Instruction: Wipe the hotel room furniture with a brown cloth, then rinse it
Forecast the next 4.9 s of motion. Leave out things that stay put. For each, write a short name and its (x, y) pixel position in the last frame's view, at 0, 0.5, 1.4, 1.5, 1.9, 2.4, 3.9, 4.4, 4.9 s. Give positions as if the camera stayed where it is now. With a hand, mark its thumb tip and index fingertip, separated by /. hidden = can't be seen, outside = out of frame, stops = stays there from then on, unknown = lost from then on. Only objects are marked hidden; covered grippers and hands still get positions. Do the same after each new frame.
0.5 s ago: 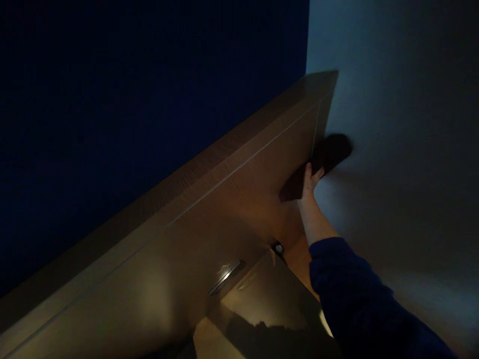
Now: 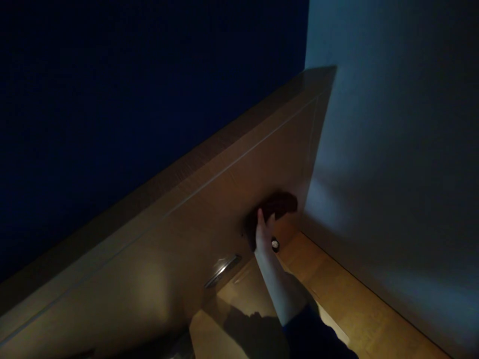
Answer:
brown cloth: hidden (240, 194) outside outside outside outside (228, 274) (169, 321) (189, 308)

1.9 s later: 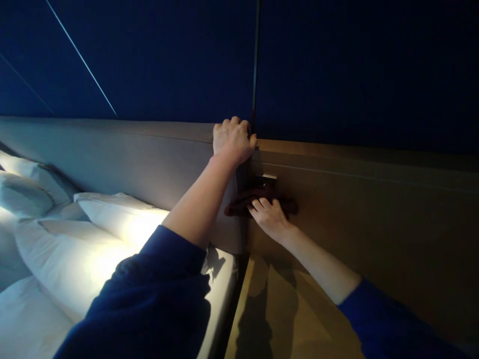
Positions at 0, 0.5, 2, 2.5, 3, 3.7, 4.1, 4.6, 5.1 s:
brown cloth: (258, 203) (274, 228) (330, 264) (293, 236) (290, 244) (289, 227) (295, 235) (296, 237) (300, 249)
right hand: (257, 210)/(251, 207) (281, 228)/(273, 226) (322, 270)/(324, 265) (303, 252)/(298, 240) (289, 249)/(281, 246) (290, 235)/(282, 229) (296, 245)/(289, 238) (294, 247)/(288, 242) (295, 251)/(289, 249)

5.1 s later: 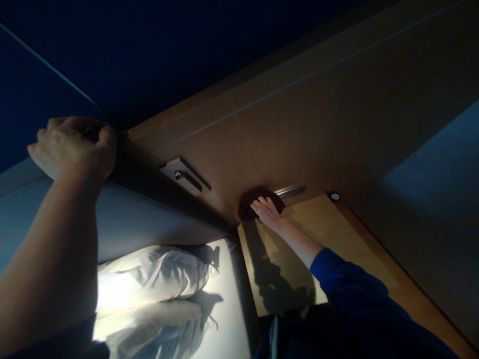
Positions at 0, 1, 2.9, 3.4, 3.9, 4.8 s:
brown cloth: (258, 202) (238, 187) (407, 108) (342, 202) (339, 195) (348, 203)
right hand: (255, 207)/(252, 208) (235, 196)/(232, 197) (403, 100)/(421, 80) (335, 188)/(336, 182) (333, 194)/(329, 195) (344, 195)/(341, 191)

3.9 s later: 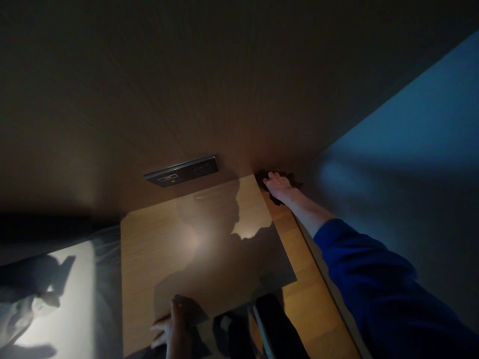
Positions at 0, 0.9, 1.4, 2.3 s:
brown cloth: (275, 185) (281, 194) (253, 196) (176, 180)
right hand: (271, 184)/(265, 184) (279, 185)/(277, 181) (237, 202)/(246, 186) (168, 197)/(164, 187)

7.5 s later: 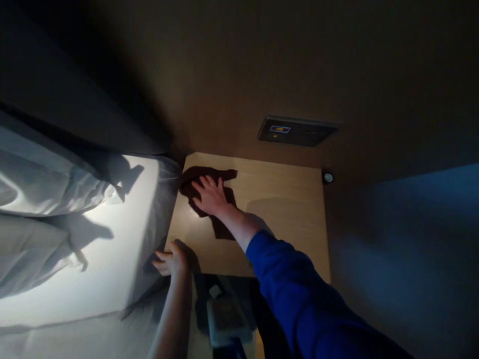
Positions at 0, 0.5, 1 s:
brown cloth: (210, 193) (304, 237) (236, 194)
right hand: (197, 199)/(196, 184) (288, 234)/(296, 222) (225, 202)/(225, 188)

